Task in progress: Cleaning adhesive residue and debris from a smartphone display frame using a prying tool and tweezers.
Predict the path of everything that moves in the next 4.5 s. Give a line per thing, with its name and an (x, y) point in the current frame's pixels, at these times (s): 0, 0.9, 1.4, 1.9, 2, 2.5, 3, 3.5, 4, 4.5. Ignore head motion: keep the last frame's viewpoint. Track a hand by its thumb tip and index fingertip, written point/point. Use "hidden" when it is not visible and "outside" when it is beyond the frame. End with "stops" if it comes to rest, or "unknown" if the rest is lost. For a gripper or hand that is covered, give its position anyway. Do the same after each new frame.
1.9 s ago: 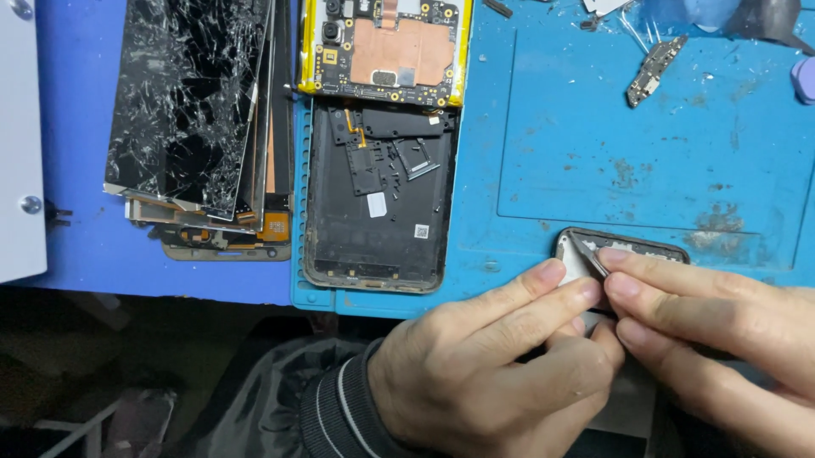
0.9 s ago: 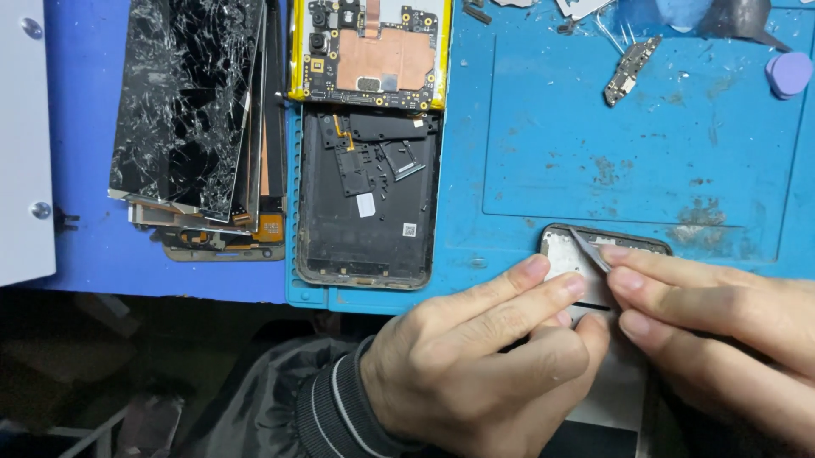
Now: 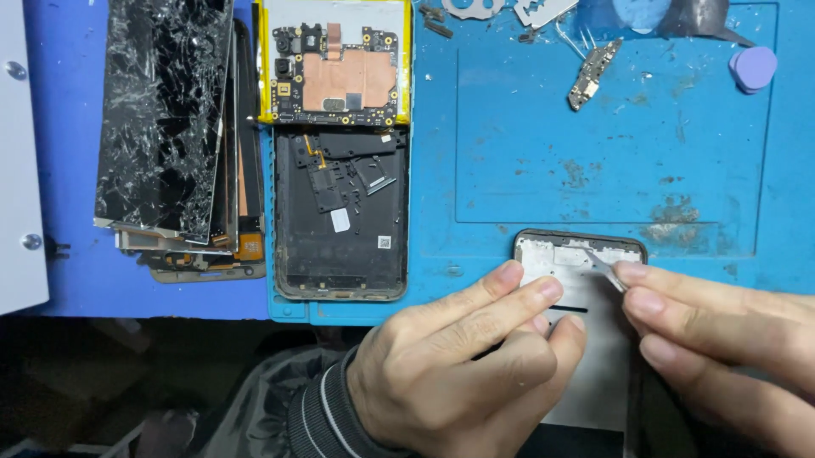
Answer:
smartphone display frame: (591, 350) (592, 364) (581, 345) (572, 329) (600, 368) (601, 365) (600, 351) stops
metal tweezers: (609, 272) (592, 292) (627, 285) (586, 307) (606, 276) (560, 259) (561, 251) (583, 254) (624, 258) (644, 258)
left hand: (552, 326)/(576, 331) (557, 333)/(584, 351) unknown
right hand: (651, 363)/(637, 317) (631, 366)/(625, 331) (691, 152)/(689, 85) (621, 279)/(602, 247) (661, 362)/(640, 328) (617, 352)/(589, 303) (638, 359)/(612, 314) (638, 357)/(616, 312) (649, 348)/(663, 338) (665, 342)/(683, 344)

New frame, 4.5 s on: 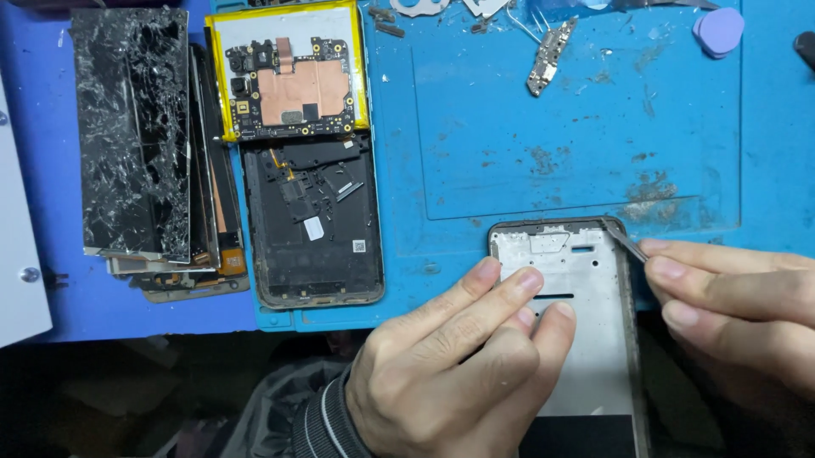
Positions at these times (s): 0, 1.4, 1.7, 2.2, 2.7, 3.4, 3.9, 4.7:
smartphone display frame: (581, 343) (582, 354) (575, 363) (567, 364) (555, 362) (531, 369) (538, 364) (542, 369)
metal tweezers: (632, 247) (622, 249) (549, 255) (597, 247) (579, 246) (528, 258) (555, 255) (537, 254)
left hand: (537, 314)/(568, 317) (538, 323)/(567, 328) (541, 339)/(556, 321) (536, 335)/(552, 327) (525, 341)/(538, 330) (506, 346)/(514, 336) (515, 345)/(520, 340) (517, 351)/(528, 338)
right hand: (659, 328)/(675, 328) (641, 337)/(648, 327) (618, 357)/(593, 315) (668, 324)/(662, 320) (644, 330)/(645, 317) (602, 337)/(555, 299) (602, 351)/(595, 333) (601, 340)/(583, 318)

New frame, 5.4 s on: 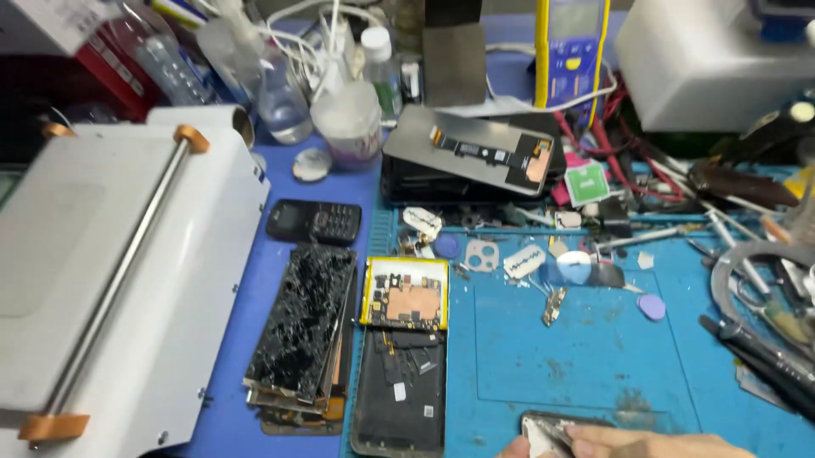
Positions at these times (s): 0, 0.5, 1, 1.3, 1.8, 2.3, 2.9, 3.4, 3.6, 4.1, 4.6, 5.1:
metal tweezers: (558, 438) (559, 400) (581, 451) (576, 429) (570, 431) (569, 423) (562, 426) (568, 426) (568, 424) (566, 424) stops
right hand: outside (670, 424)/(687, 455) outside outside outside outside outside/(581, 444) outside/(589, 447) outside outside outside outside

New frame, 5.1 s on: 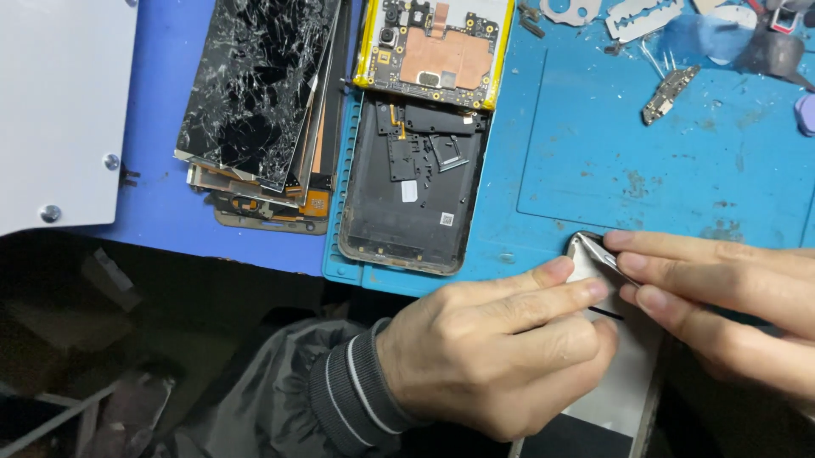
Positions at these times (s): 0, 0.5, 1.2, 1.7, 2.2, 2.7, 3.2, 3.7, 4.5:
smartphone display frame: (624, 349) (584, 339) outside (710, 269) (702, 263) (695, 267) (701, 269) (693, 266) (689, 266)
metal tweezers: (606, 260) (788, 416) outside outside (800, 277) (789, 286) (782, 290) (803, 287) (788, 290)
left hand: (588, 330)/(601, 337) (590, 440)/(668, 441) (693, 323)/(786, 278) (790, 342)/outside (762, 311)/(797, 284) (746, 320)/(800, 293) (755, 323)/(803, 293) (747, 319)/(800, 294) (746, 312)/(796, 294)
right hand: (656, 325)/(642, 311) (684, 302)/(691, 280) outside outside (803, 339)/outside outside outside/(798, 318) (812, 373)/outside (804, 339)/(797, 316)

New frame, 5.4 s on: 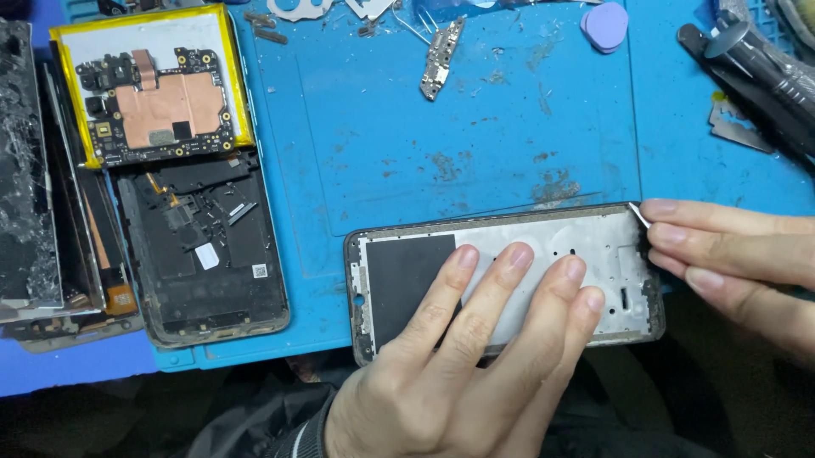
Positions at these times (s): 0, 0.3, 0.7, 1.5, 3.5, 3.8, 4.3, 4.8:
smartphone display frame: (504, 282) (503, 284) (503, 287) (498, 290) hidden (446, 311) (438, 308) (452, 297)
metal tweezers: (643, 220) (634, 219) (634, 219) (665, 221) (608, 240) (590, 219) (534, 233) (500, 239)
right hand: (708, 274)/(663, 240) (713, 274)/(669, 240) (716, 276)/(668, 244) (745, 266)/(703, 234) (641, 253)/(607, 247) (682, 309)/(619, 275) (628, 300)/(574, 281) (582, 323)/(552, 303)

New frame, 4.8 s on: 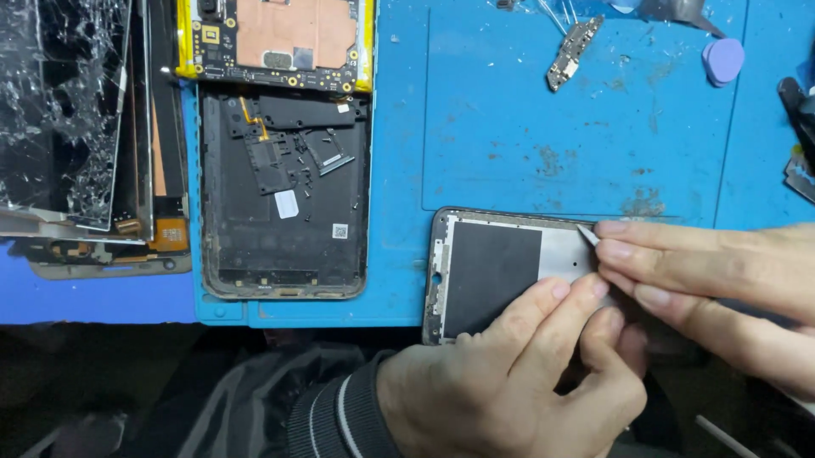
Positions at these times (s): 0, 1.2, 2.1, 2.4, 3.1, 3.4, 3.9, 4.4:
smartphone display frame: (567, 282) (576, 280) (566, 284) (568, 287) (541, 292) (558, 284) (562, 281) (565, 282)
metal tweezers: (590, 237) (682, 240) (589, 239) (591, 242) (532, 247) (585, 230) stops
left hand: (622, 325)/(606, 329) (616, 316)/(637, 314) (627, 359)/(609, 328) (607, 346)/(616, 331) (598, 330)/(602, 325) (612, 335)/(611, 336) (618, 343)/(617, 331) (620, 365)/(616, 338)
right hand: (661, 323)/(641, 302) (718, 295)/(753, 287) (635, 339)/(626, 301) (646, 316)/(625, 294) (572, 325)/(577, 301) (659, 286)/(615, 253) (657, 288)/(616, 262) (615, 313)/(614, 307)

